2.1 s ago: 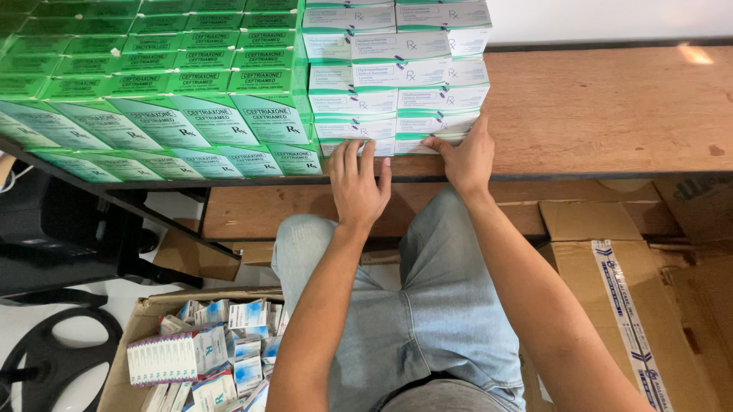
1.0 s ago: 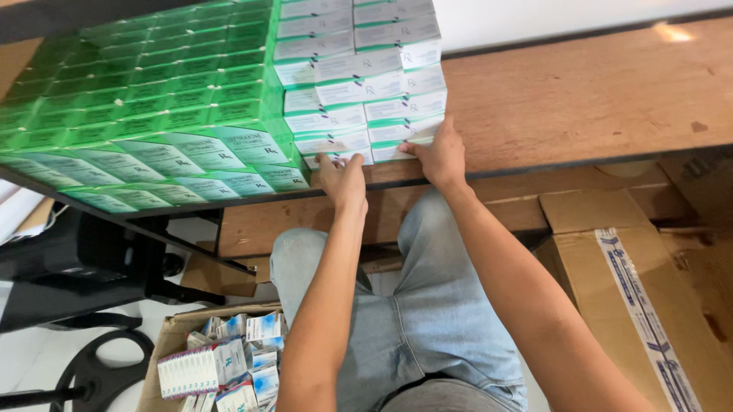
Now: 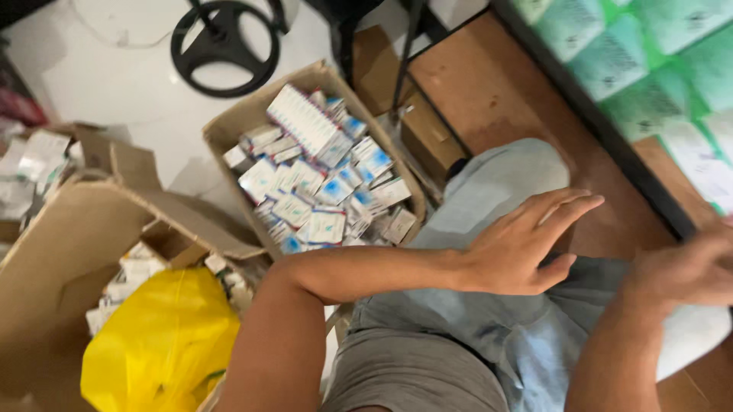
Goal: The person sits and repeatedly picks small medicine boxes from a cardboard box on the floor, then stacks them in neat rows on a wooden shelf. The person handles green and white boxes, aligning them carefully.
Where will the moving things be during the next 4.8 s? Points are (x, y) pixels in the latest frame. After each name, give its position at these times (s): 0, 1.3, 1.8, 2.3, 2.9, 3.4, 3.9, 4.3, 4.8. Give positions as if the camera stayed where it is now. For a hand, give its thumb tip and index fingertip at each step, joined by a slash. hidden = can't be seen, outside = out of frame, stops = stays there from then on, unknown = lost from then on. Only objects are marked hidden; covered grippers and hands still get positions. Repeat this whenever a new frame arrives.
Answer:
stack of white Hemotrax medicine boxes: (326, 227) (326, 227) (333, 208) (344, 194) (364, 153) (349, 173) (346, 183) (377, 157) (357, 169)
white Hemotrax medicine box: (292, 209) (292, 209) (292, 209) (292, 209) (306, 195) (327, 204) (334, 174) (331, 177) (330, 183)
left hand: (566, 262)/(594, 197) (322, 240)/(307, 227) (333, 217)/(314, 206) (339, 203)/(339, 198) (298, 196)/(291, 177) (306, 174)/(302, 173) (290, 142)/(314, 143) (318, 172)/(308, 155) (305, 175)/(297, 159)
right hand: (714, 211)/(720, 218) (361, 154)/(359, 139) (358, 152)/(358, 137) (347, 183)/(346, 139) (363, 153)/(374, 129) (355, 167)/(362, 143) (353, 172)/(351, 156) (380, 152)/(377, 147) (367, 158)/(361, 146)

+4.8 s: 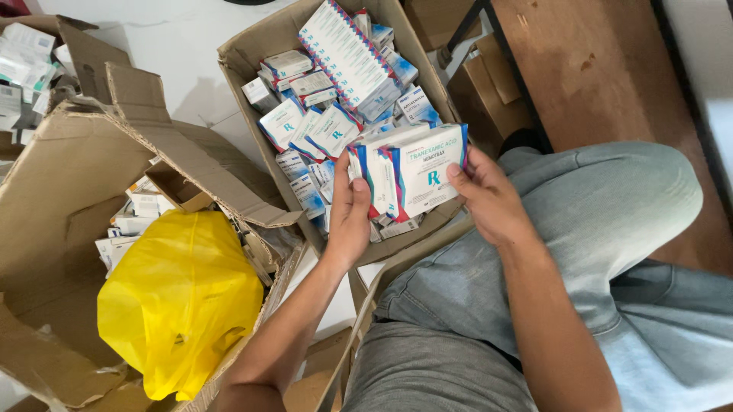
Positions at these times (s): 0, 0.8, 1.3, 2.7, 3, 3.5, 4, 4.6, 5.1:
stack of white Hemotrax medicine boxes: (426, 172) (412, 178) (472, 134) (462, 147) (462, 150) (440, 198) (442, 220) (391, 200) (408, 195)
pair of white Hemotrax medicine boxes: (331, 130) (331, 130) (332, 131) (324, 137) (318, 154) (375, 195) (408, 227) hidden hidden
left hand: (364, 179)/(351, 147) (359, 176)/(370, 146) (345, 145)/(323, 146) (328, 140)/(312, 140) (321, 158)/(301, 166) (418, 245)/(363, 163) (451, 281)/(375, 164) (414, 226)/(345, 173) (392, 243)/(354, 147)
right hand: (448, 167)/(439, 144) (442, 174)/(432, 149) (490, 138)/(490, 131) (479, 149)/(487, 138) (477, 154)/(480, 139) (490, 180)/(455, 169) (494, 207)/(463, 193) (456, 190)/(420, 175) (486, 205)/(444, 161)

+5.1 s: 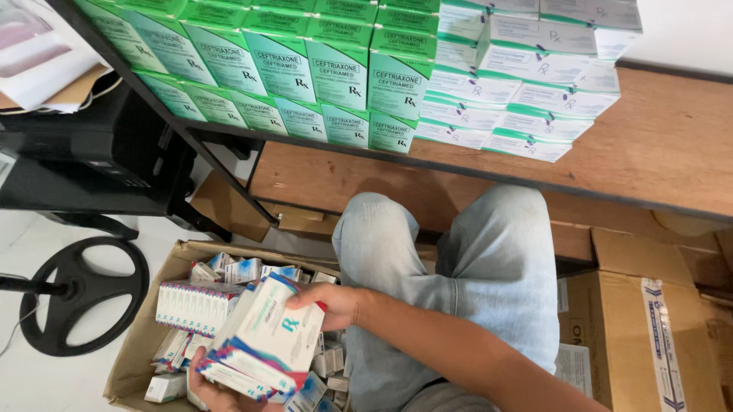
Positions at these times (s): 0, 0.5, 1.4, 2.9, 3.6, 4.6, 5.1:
long wrapped pack of Hemotrax boxes: (197, 308) (197, 308) (197, 308) (349, 300) (408, 256) (639, 97) (673, 59)
stack of white Hemotrax medicine boxes: (266, 338) (265, 350) (255, 305) (475, 277) (555, 348) outside outside
left hand: (267, 383)/(201, 350) (255, 359)/(218, 338) (218, 356)/(242, 328) (325, 393)/(364, 367) (394, 337)/(368, 283) (595, 95)/(585, 110) (633, 130)/(661, 93)
right hand: (290, 303)/(258, 301) (279, 344)/(256, 282) (260, 305)/(257, 286) (508, 293)/(446, 256) (621, 362)/(569, 262) outside outside

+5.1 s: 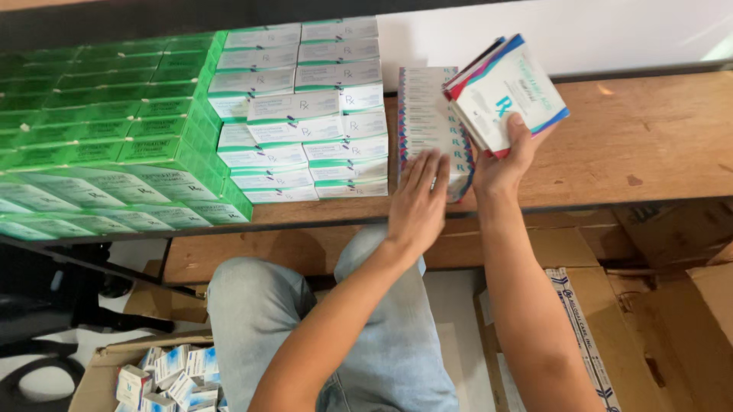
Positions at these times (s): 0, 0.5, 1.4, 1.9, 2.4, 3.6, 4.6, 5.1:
long wrapped pack of Hemotrax boxes: (433, 128) (410, 112) (412, 104) (409, 87) (412, 91) (412, 95) (401, 101) (418, 116)
stack of white Hemotrax medicine boxes: (506, 97) (485, 66) (410, 39) hidden hidden (535, 38) (537, 48) (542, 56)
left hand: (440, 187)/(444, 154) (417, 165)/(421, 137) (424, 149)/(422, 120) (423, 143)/(423, 111) (424, 144)/(424, 114) (428, 165)/(458, 138) (411, 164)/(443, 124) (399, 181)/(439, 133)
right hand: (514, 120)/(545, 92) (500, 85)/(526, 63) (428, 54)/(425, 30) (416, 51)/(415, 23) (423, 48)/(425, 16) (493, 82)/(570, 28) (496, 96)/(581, 45) (488, 103)/(568, 52)

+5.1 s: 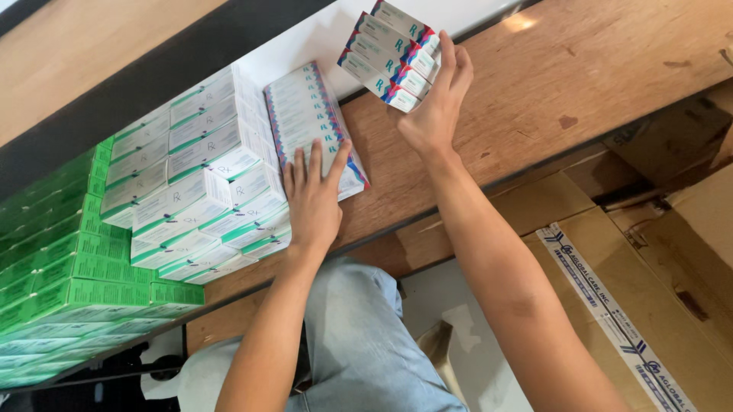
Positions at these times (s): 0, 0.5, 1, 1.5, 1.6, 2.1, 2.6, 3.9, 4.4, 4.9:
long wrapped pack of Hemotrax boxes: (313, 132) (306, 122) (312, 128) (305, 120) (306, 122) (275, 118) (231, 232) hidden hidden hidden
stack of white Hemotrax medicine boxes: (391, 55) (382, 52) (301, 61) (289, 77) (287, 80) (277, 95) (277, 95) hidden hidden hidden
left hand: (325, 194)/(347, 141) (329, 198)/(334, 152) (340, 170)/(337, 144) (335, 161)/(333, 136) (336, 162)/(333, 137) (321, 192)/(320, 150) (221, 350)/(158, 332) outside outside outside
right hand: (395, 99)/(448, 35) (395, 92)/(440, 29) (327, 62)/(322, 31) (325, 46)/(323, 34) (328, 38)/(328, 26) outside (207, 322)/(200, 311) outside outside outside

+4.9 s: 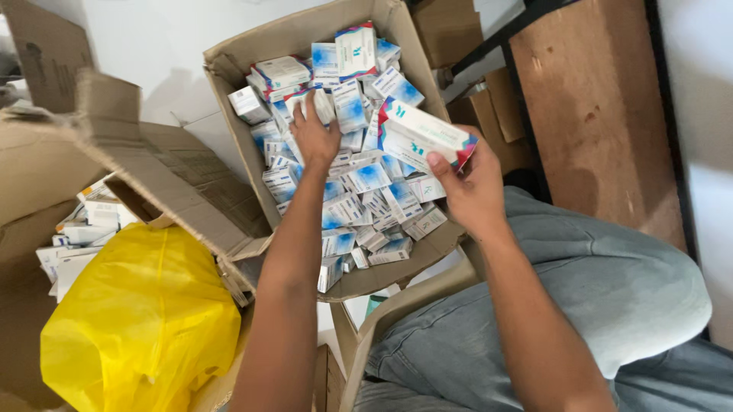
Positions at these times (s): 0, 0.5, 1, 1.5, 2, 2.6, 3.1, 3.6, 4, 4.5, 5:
white Hemotrax medicine box: (425, 137) (466, 120) (479, 144) (472, 176) (470, 173) (476, 193) (469, 248) (432, 264) (431, 205) (506, 145) (508, 138)
white Hemotrax medicine box: (314, 108) (308, 116) (373, 135) (401, 171) (376, 200) (409, 224) (379, 231) hidden hidden hidden hidden
left hand: (332, 120)/(313, 95) (324, 130)/(309, 128) (325, 157)/(342, 149) (399, 213)/(381, 178) (338, 187)/(354, 168) (382, 202)/(379, 184) (357, 186)/(379, 182) (408, 237)/(410, 211) (386, 194)/(390, 177) (338, 144)/(332, 120) (326, 137)/(324, 112)
right hand: (431, 153)/(443, 131) (470, 134)/(481, 116) (508, 133)/(500, 118) (500, 158)/(486, 143) (506, 200)/(511, 132) (505, 185)/(512, 144) (477, 217)/(471, 173) (431, 233)/(424, 177) (439, 224)/(462, 155) (490, 162)/(555, 111) (498, 156)/(554, 112)

